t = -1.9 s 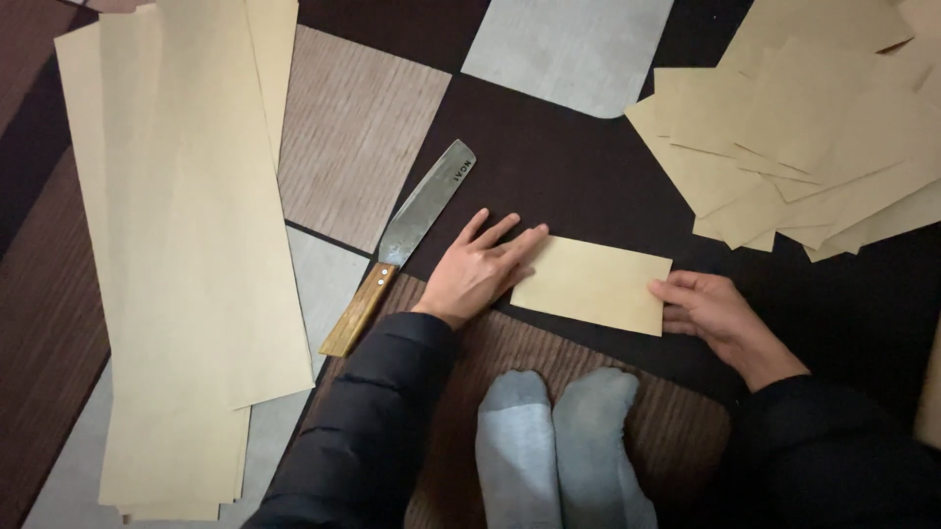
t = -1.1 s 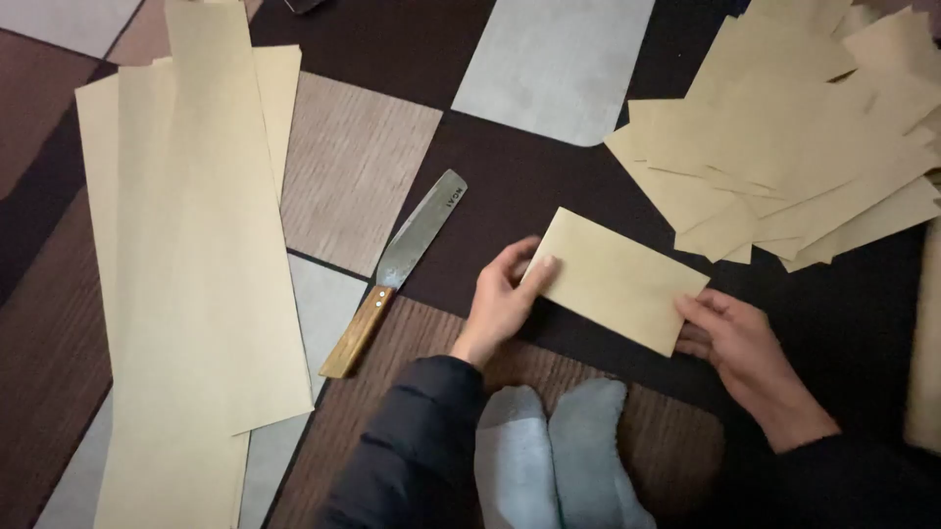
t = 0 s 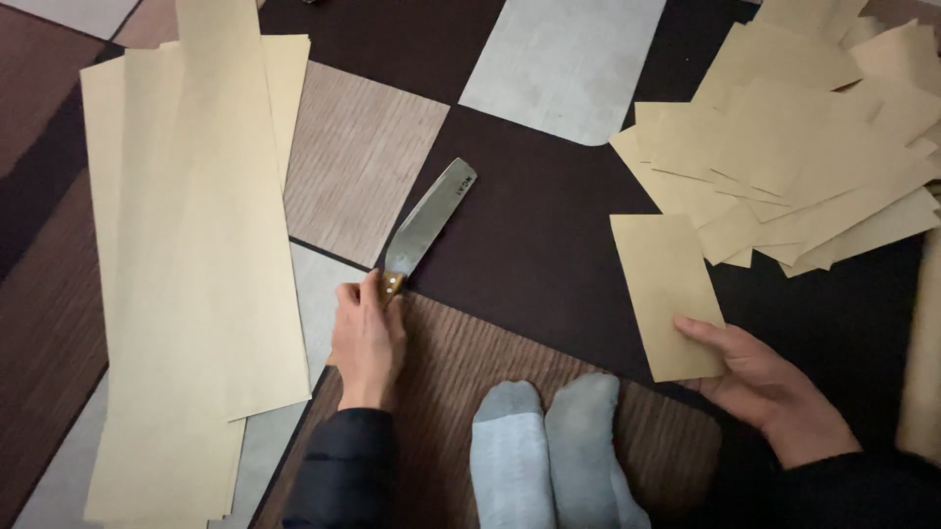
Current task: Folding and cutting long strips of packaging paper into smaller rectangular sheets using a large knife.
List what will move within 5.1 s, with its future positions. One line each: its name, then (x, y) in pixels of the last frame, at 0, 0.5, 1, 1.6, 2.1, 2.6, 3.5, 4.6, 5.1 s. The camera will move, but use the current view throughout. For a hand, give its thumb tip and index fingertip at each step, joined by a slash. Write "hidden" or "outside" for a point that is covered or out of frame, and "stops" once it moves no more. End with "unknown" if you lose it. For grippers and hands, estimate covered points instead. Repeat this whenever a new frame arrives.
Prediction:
large knife with wooden handle: (406, 257) (517, 285) (521, 290) (521, 289) (519, 290) (517, 288) (561, 285) (567, 288) (529, 275)
small folded tan paper: (669, 297) (722, 292) (721, 293) (721, 293) (719, 293) (716, 293) (670, 298) (663, 311) (715, 303)
left hand: (396, 301)/(375, 273) (477, 325)/(460, 299) (480, 331)/(466, 304) (481, 329)/(465, 300) (479, 329)/(464, 300) (478, 328)/(461, 298) (520, 320)/(508, 288) (526, 316)/(519, 283) (489, 308)/(481, 271)
right hand: (684, 326)/(660, 323) (743, 325)/(714, 319) (742, 323)/(712, 317) (742, 323)/(711, 315) (742, 323)/(712, 314) (739, 323)/(708, 319) (691, 331)/(675, 333) (685, 345)/(673, 349) (734, 343)/(718, 346)

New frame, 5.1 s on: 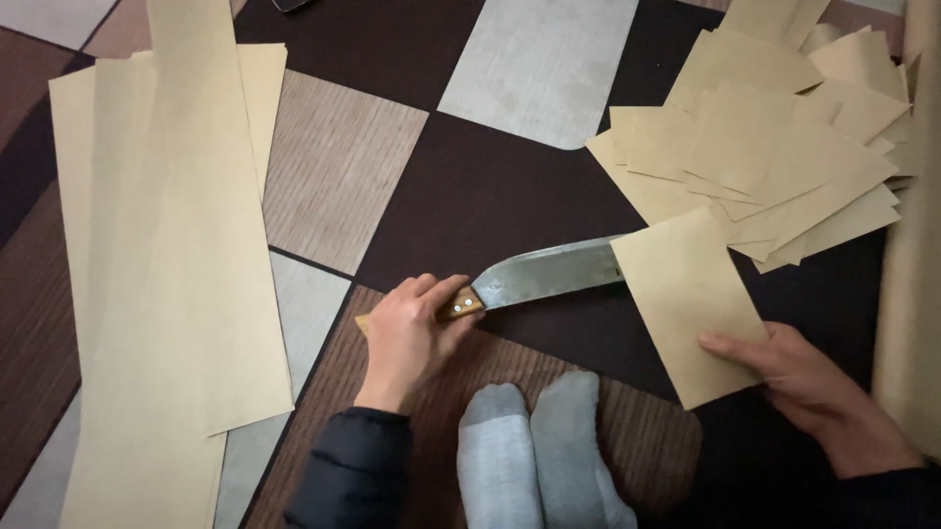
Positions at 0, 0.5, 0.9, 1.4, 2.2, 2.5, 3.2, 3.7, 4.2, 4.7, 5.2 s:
large knife with wooden handle: (512, 282) (545, 274) (539, 279) (516, 271) (574, 294) (556, 277) (560, 301) (530, 278) (547, 275) (554, 291) (532, 274)
small folded tan paper: (691, 306) (649, 310) (665, 310) (676, 309) (662, 314) (651, 331) (640, 333) (685, 325) (655, 328) (637, 323) (684, 323)
left hand: (473, 316)/(465, 280) (500, 304)/(494, 266) (494, 313)/(488, 273) (468, 305)/(464, 264) (520, 317)/(521, 279) (510, 304)/(508, 262) (529, 319)/(526, 279) (479, 310)/(473, 273) (494, 308)/(492, 267) (522, 313)/(519, 273) (480, 309)/(474, 270)
right hand: (710, 343)/(696, 347) (670, 346)/(659, 349) (685, 348)/(670, 350) (700, 347)/(685, 354) (669, 355)/(658, 348) (671, 373)/(662, 374) (669, 370)/(658, 372) (706, 364)/(696, 371) (686, 366)/(675, 372) (670, 360)/(658, 366) (711, 360)/(703, 370)

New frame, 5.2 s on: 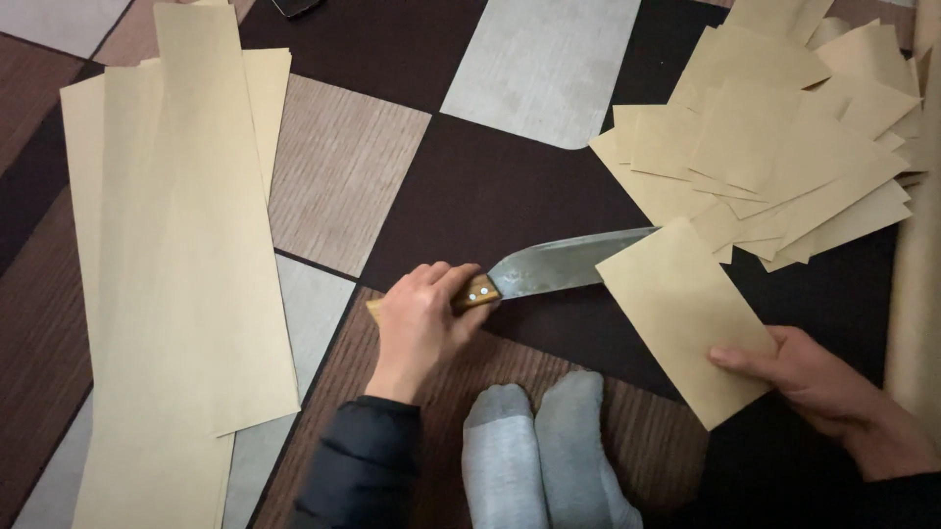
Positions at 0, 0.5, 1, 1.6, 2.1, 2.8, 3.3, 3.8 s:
large knife with wooden handle: (534, 272) (548, 270) (555, 300) (558, 272) (538, 255) (382, 235) stops
small folded tan paper: (690, 320) (656, 330) (637, 331) (664, 324) (697, 335) (721, 276) (646, 266) (723, 177)
left hand: (482, 307)/(475, 268) (499, 301)/(495, 261) (532, 316)/(530, 275) (514, 302)/(507, 265) (492, 292)/(482, 256) (397, 274)/(366, 254) (607, 295)/(602, 308) (527, 274)/(536, 270)
right hand: (716, 358)/(709, 367) (690, 367)/(682, 372) (670, 368)/(661, 371) (696, 359)/(687, 366) (726, 374)/(720, 386) (738, 308)/(718, 303) (669, 335)/(656, 336) (743, 243)/(740, 243)

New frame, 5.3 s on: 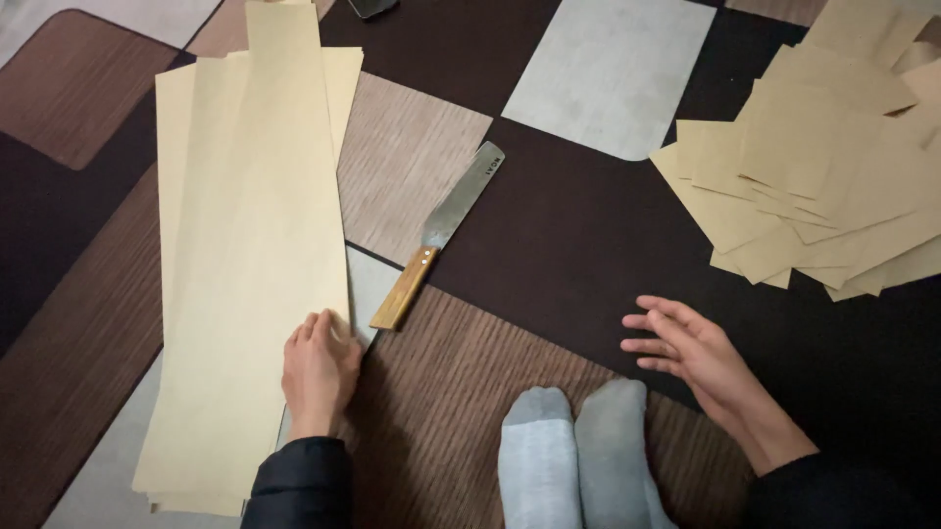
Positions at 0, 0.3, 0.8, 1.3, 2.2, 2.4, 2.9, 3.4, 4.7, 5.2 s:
long tan paper strip: (297, 203) (296, 199) (348, 198) (502, 226) (522, 271) (499, 235) (618, 298) (615, 299) (613, 300) (681, 325)
left hand: (356, 342)/(334, 322) (328, 327)/(326, 337) (395, 288)/(388, 300) (582, 282)/(593, 301) (394, 210)/(386, 185) (553, 260)/(563, 221) (636, 339)/(642, 305) (638, 346)/(641, 315) (639, 348)/(640, 313) (556, 314)/(555, 270)
right hand: (655, 315)/(645, 305) (654, 318)/(641, 309) (614, 335)/(607, 309) (673, 329)/(671, 330) (811, 377)/(804, 355) (748, 329)/(724, 325) (746, 323)/(722, 329) (730, 335)/(712, 336) (733, 337)/(714, 338) (807, 358)/(789, 362)

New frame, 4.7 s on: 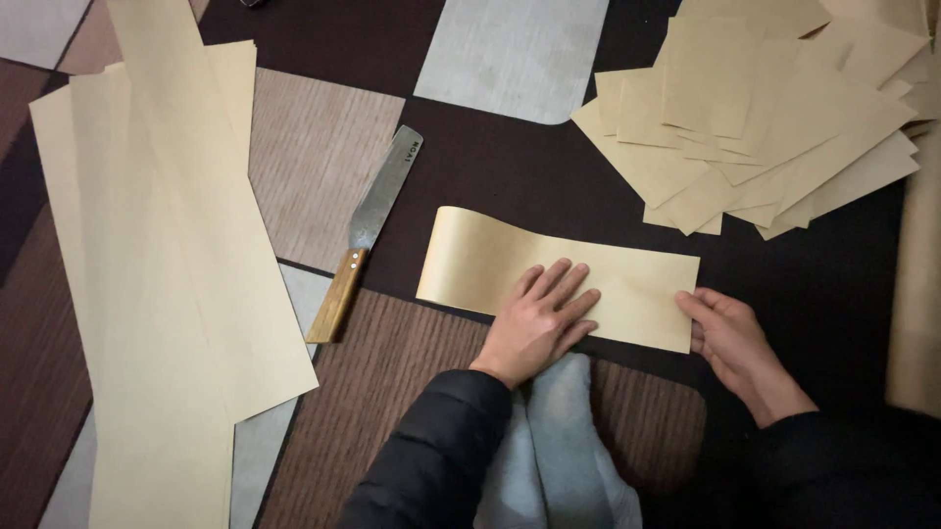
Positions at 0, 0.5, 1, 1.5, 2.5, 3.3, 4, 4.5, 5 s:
long tan paper strip: (559, 279) (629, 295) (641, 301) (640, 301) (651, 299) (656, 303) (657, 326) (642, 341) (629, 351)
left hand: (593, 323)/(591, 287) (507, 298)/(502, 253) (509, 305)/(501, 258) (504, 279)/(502, 254) (510, 294)/(520, 237) (512, 283)/(493, 257) (536, 266)/(537, 257) (557, 251)/(563, 251) (520, 247)/(527, 251)
right hand: (686, 298)/(669, 300) (759, 308)/(743, 314) (774, 313)/(759, 318) (775, 312)/(758, 319) (787, 315)/(771, 320) (797, 339)/(782, 342) (740, 341)/(790, 274) (661, 341)/(658, 348) (657, 351)/(664, 368)

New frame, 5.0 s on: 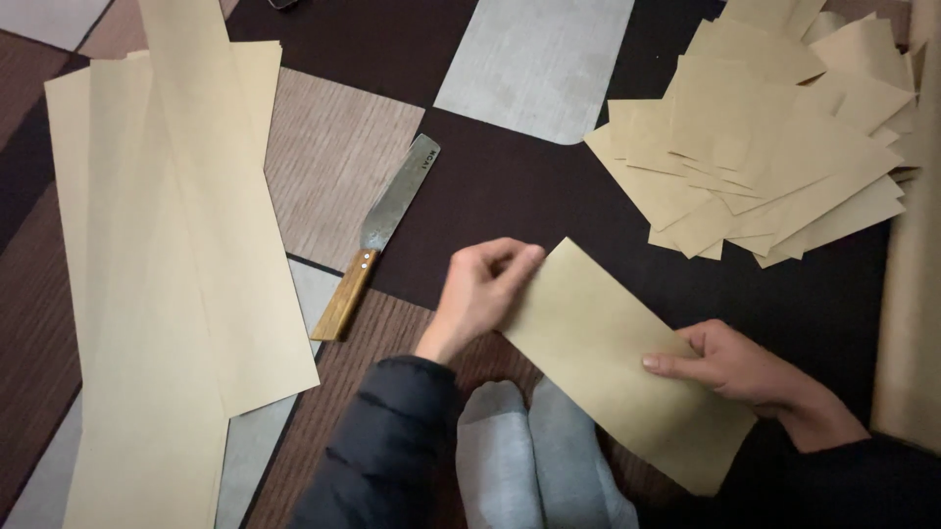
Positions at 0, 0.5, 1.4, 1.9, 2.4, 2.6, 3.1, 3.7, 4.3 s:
large knife with wooden handle: (376, 234) (382, 230) (520, 270) (513, 267) (516, 281) (515, 281) (534, 268) (549, 249) (544, 264)
long tan paper strip: (629, 363) (691, 327) (743, 305) (748, 312) (752, 302) (753, 303) (706, 319) (684, 318) (690, 315)
left hand: (531, 257)/(536, 261) (373, 280)/(350, 241) (477, 315)/(465, 283) (471, 313)/(460, 282) (473, 322)/(462, 292) (472, 322)/(461, 292) (492, 309)/(476, 281) (515, 289)/(500, 260) (505, 304)/(492, 268)
right hand: (655, 365)/(659, 382) (715, 322)/(700, 343) (781, 310)/(742, 311) (785, 306)/(755, 312) (787, 298)/(751, 301) (787, 298)/(749, 301) (738, 312)/(719, 332) (715, 324)/(704, 344) (724, 327)/(714, 343)

